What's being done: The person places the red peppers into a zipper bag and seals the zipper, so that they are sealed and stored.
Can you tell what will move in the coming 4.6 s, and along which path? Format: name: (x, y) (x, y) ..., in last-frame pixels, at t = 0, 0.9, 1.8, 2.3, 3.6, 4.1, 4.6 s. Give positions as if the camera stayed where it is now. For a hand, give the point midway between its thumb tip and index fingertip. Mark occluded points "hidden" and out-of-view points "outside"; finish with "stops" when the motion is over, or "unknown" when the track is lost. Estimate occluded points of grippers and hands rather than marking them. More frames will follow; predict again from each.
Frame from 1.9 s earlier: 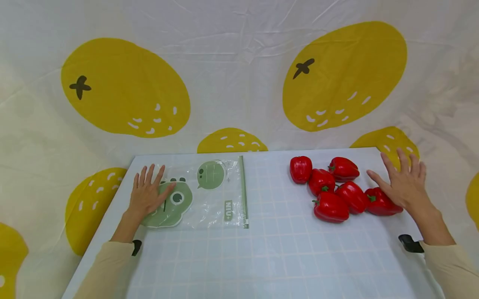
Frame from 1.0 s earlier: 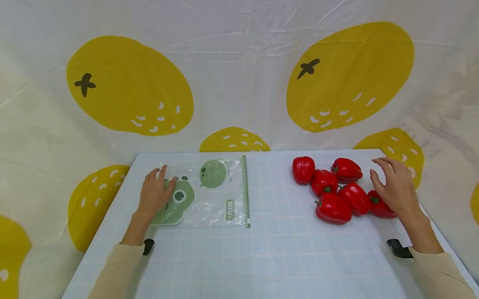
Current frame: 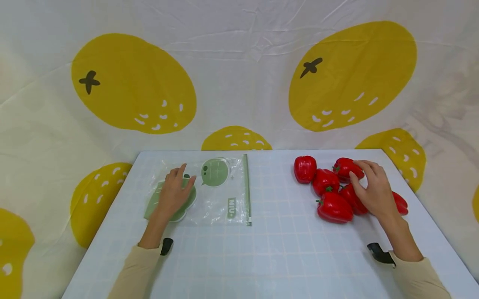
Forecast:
left hand: (187, 172) (205, 173) (225, 174) (236, 177) (245, 190) (243, 193) (245, 195)
right hand: (355, 172) (328, 174) (299, 177) (282, 178) (258, 186) (252, 190) (252, 195)

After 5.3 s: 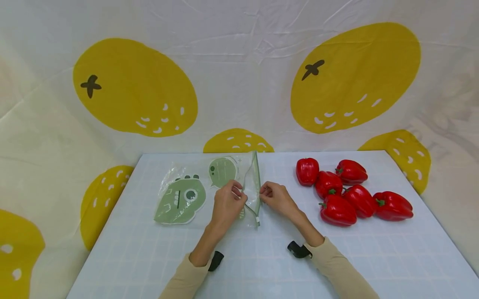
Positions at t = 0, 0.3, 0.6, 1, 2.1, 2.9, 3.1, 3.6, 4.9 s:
red bell pepper: (338, 211) (338, 211) (338, 211) (338, 211) (338, 211) (338, 211) (337, 212) (332, 211) (292, 187)
right hand: (260, 196) (262, 196) (261, 196) (267, 191) (305, 200) (324, 213) (327, 215) (325, 213) (293, 184)

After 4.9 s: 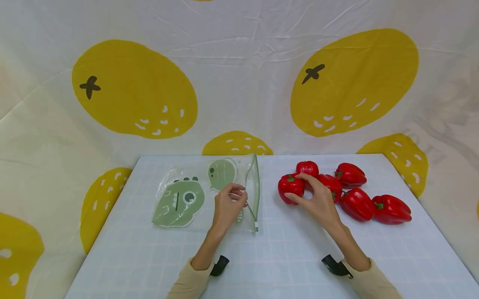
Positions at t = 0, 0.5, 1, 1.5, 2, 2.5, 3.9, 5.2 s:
red bell pepper: (292, 189) (276, 183) (263, 181) (257, 182) (254, 185) (248, 186) (234, 184) (231, 182)
right hand: (293, 187) (278, 180) (265, 177) (259, 177) (256, 177) (254, 179) (242, 181) (271, 171)

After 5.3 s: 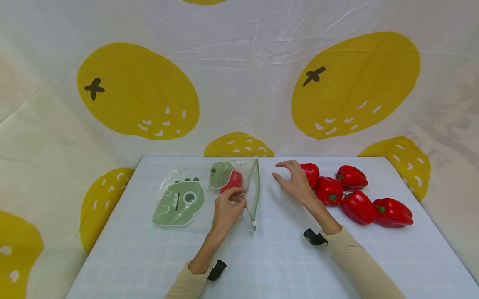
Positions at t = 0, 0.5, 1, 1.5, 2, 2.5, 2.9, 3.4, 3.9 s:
red bell pepper: (308, 176) (308, 176) (307, 176) (308, 176) (305, 175) (298, 172) (289, 173) (275, 175) (262, 178)
right hand: (275, 172) (293, 170) (303, 172) (304, 174) (303, 173) (299, 170) (289, 171) (276, 174) (263, 176)

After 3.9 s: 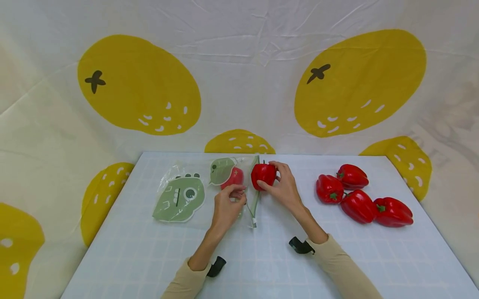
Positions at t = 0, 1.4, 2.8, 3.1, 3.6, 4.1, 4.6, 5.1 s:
red bell pepper: (263, 176) (246, 178) (235, 177) stops
right hand: (264, 173) (251, 176) (240, 175) (237, 175) (245, 177) (255, 177) (270, 176) (287, 177)

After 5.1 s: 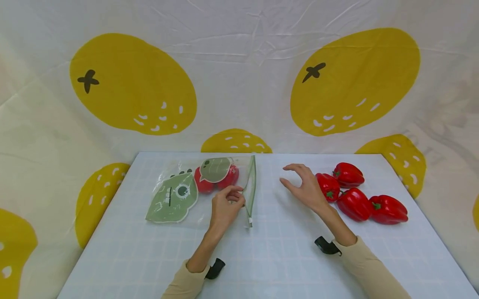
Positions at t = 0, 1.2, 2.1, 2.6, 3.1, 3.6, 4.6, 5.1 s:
red bell pepper: (326, 188) (326, 186) (319, 184) (307, 181) (294, 178) (280, 175) (256, 180) (247, 183)
right hand: (283, 176) (318, 185) (319, 183) (310, 179) (297, 175) (284, 172) (259, 176) (251, 179)

